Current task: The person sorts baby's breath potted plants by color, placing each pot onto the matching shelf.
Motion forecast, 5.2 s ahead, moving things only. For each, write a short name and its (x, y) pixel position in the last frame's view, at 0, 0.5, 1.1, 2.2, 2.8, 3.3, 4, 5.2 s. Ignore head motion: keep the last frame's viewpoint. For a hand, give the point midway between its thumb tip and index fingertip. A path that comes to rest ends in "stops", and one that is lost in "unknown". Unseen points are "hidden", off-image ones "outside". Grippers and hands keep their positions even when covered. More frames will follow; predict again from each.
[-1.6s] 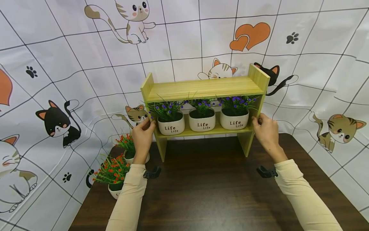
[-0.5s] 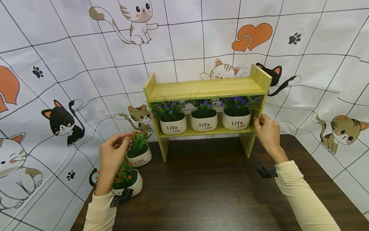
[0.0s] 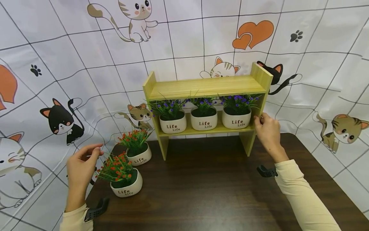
white pot with orange flowers: (123, 178) (123, 178) (123, 178) (125, 177) (128, 176) (134, 169) (144, 154) (164, 128)
left hand: (99, 146) (95, 163) (108, 184) (120, 182) (122, 181) (129, 175) (141, 161) (162, 137)

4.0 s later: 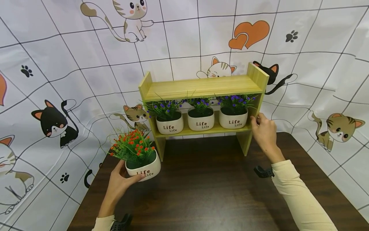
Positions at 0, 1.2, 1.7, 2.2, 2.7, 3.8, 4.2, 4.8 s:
white pot with orange flowers: (140, 158) (162, 130) (175, 116) (189, 101) (199, 86) (215, 62) (216, 59) (216, 67)
left hand: (138, 163) (159, 138) (172, 125) (183, 111) (193, 96) (208, 69) (211, 67) (211, 77)

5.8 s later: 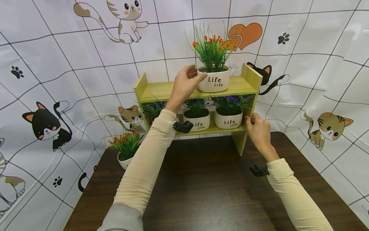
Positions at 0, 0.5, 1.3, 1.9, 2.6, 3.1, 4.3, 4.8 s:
left hand: (198, 69) (185, 68) (140, 84) (103, 104) (97, 143) (110, 155) (127, 158) (127, 156)

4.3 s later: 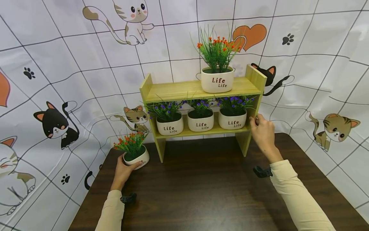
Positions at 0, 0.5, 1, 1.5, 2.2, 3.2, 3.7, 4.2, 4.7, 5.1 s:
white pot with orange flowers: (134, 153) (135, 152) (136, 151) (134, 146) (130, 141) (127, 131) (127, 123) (133, 112) (140, 98) (150, 87)
left hand: (131, 157) (131, 156) (131, 155) (130, 149) (124, 146) (117, 140) (119, 129) (128, 119) (138, 104) (144, 94)

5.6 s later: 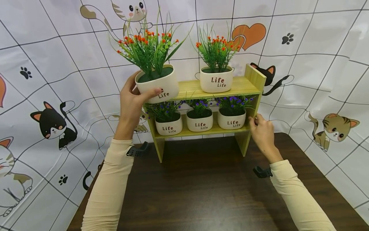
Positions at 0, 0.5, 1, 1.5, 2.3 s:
white pot with orange flowers: (155, 73) (164, 67) (171, 67) (177, 71) (178, 71)
left hand: (151, 79) (159, 74) (164, 73) (169, 76) (169, 76)

